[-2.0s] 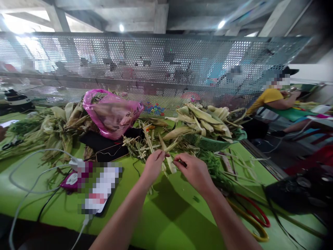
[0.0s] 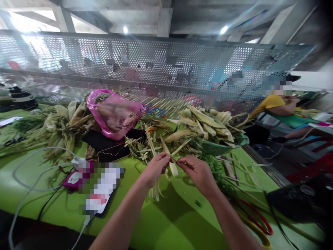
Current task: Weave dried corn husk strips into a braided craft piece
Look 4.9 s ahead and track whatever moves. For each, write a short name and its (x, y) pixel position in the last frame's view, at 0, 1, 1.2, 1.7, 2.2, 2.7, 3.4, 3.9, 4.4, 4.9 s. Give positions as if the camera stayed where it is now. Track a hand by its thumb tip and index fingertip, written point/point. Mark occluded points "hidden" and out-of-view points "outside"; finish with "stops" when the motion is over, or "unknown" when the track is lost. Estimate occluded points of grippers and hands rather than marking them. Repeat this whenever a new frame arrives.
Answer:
corn husk craft piece: (170, 162) (169, 163) (170, 164) (171, 161) (170, 159) (172, 160) (180, 159) (179, 159) (172, 171) (170, 177)
left hand: (171, 157)/(172, 162) (170, 157)/(168, 161) (168, 160)/(167, 165) (174, 158)/(173, 161) (167, 156)/(168, 158) (171, 160)/(173, 161) (173, 170)/(183, 168) (175, 169)/(180, 170) (179, 163)/(176, 163) (169, 166)/(171, 166)
right hand: (179, 163)/(177, 164) (175, 166)/(171, 167) (174, 169)/(170, 170) (181, 163)/(180, 166) (177, 164)/(175, 158) (176, 156)/(174, 158) (179, 158)/(184, 166) (177, 159)/(184, 168) (177, 160)/(181, 166) (179, 167)/(179, 168)

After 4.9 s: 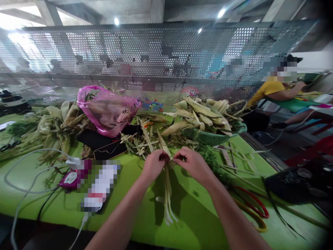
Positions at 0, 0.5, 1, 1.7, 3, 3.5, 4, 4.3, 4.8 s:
corn husk craft piece: (167, 170) (167, 170) (167, 166) (171, 167) (168, 165) (168, 158) (162, 151) (169, 161) (171, 164)
left hand: (166, 159)/(168, 159) (173, 159)/(172, 163) (171, 156)/(169, 158) (167, 160)/(170, 156) (169, 155)/(174, 154) (168, 150)/(165, 151) (161, 145)/(159, 149) (164, 147)/(162, 151) (170, 152)/(166, 153)
right hand: (175, 159)/(175, 161) (175, 154)/(170, 151) (173, 158)/(172, 159) (174, 159)/(171, 158) (173, 157)/(172, 155) (179, 157)/(179, 157) (182, 156)/(182, 156) (184, 148)/(185, 139) (171, 153)/(170, 155)

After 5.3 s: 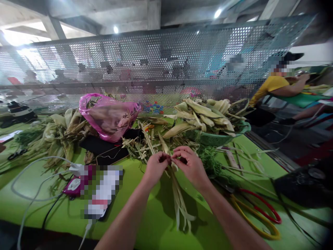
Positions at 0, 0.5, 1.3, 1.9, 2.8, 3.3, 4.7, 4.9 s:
corn husk craft piece: (172, 170) (172, 170) (173, 170) (173, 169) (173, 170) (172, 166) (167, 166) (171, 163)
left hand: (171, 160)/(171, 161) (171, 157)/(170, 160) (172, 159)/(168, 159) (167, 161)/(171, 159) (173, 160)/(170, 159) (168, 153)/(167, 156) (164, 151)/(163, 155) (162, 150)/(164, 152)
right hand: (174, 158)/(173, 159) (172, 159)/(172, 156) (174, 159)/(173, 161) (175, 159)/(174, 161) (175, 159)/(175, 161) (175, 157)/(176, 160) (174, 156)/(178, 161) (179, 154)/(184, 159)

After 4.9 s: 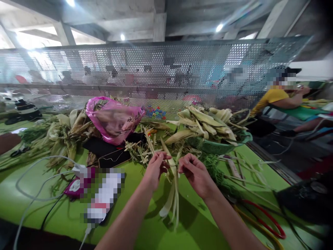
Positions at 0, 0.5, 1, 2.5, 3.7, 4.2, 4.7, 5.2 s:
corn husk craft piece: (174, 169) (177, 172) (172, 171) (166, 169) (160, 163) (161, 164) (162, 163) (167, 158)
scissors with red and yellow handles: (254, 219) (254, 219) (254, 219) (245, 218) (182, 192) (203, 195) (236, 193) (240, 188)
left hand: (165, 155)/(167, 157) (180, 168)/(176, 168) (175, 164)/(173, 167) (172, 163)/(168, 165) (165, 156)/(163, 161) (162, 155)/(161, 159) (159, 153)/(156, 156) (160, 154)/(160, 156)
right hand: (183, 160)/(187, 165) (185, 161)/(188, 164) (178, 163)/(180, 160) (269, 240)/(249, 211) (178, 186)/(174, 184) (193, 196)/(193, 190) (233, 193)/(229, 183) (224, 178)/(220, 171)

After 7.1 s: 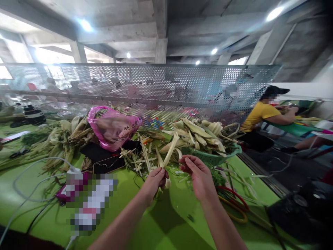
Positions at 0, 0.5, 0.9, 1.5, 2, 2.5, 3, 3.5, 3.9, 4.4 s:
corn husk craft piece: (166, 162) (173, 166) (174, 168) (167, 164) (160, 165) (167, 164) (170, 169) (168, 168) (164, 168) (166, 171)
left hand: (166, 168)/(168, 178) (170, 174)/(170, 184) (169, 175)/(169, 184) (164, 168)/(164, 177) (158, 163)/(160, 167) (163, 165)/(163, 171) (167, 169)/(166, 174) (167, 172)/(167, 176) (172, 175)/(168, 175) (166, 170)/(167, 174)
right hand: (186, 159)/(184, 157) (196, 157)/(197, 151) (198, 157)/(201, 149) (191, 162)/(195, 161) (172, 179)/(174, 180) (176, 163)/(175, 162) (173, 164)/(173, 165) (168, 169)/(169, 171) (166, 172)/(164, 176) (172, 169)/(172, 165)

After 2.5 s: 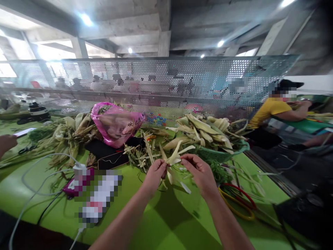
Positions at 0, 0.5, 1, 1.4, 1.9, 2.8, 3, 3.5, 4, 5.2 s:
corn husk craft piece: (172, 161) (175, 166) (173, 165) (170, 165) (171, 167) (173, 172) (174, 169) (165, 164) (173, 164) (166, 160)
left hand: (168, 161)/(168, 168) (172, 166)/(171, 171) (172, 169)/(172, 173) (178, 172)/(173, 172) (171, 167)/(172, 170) (176, 172)/(175, 176) (176, 176)/(176, 180) (166, 164)/(169, 169) (171, 167)/(173, 175) (164, 160)/(168, 167)
right hand: (182, 160)/(180, 159) (178, 161)/(178, 162) (174, 166)/(174, 168) (171, 169)/(170, 173) (178, 166)/(177, 162) (179, 166)/(176, 167) (174, 171)/(170, 171) (175, 170)/(168, 168) (176, 166)/(176, 166) (172, 166)/(175, 172)

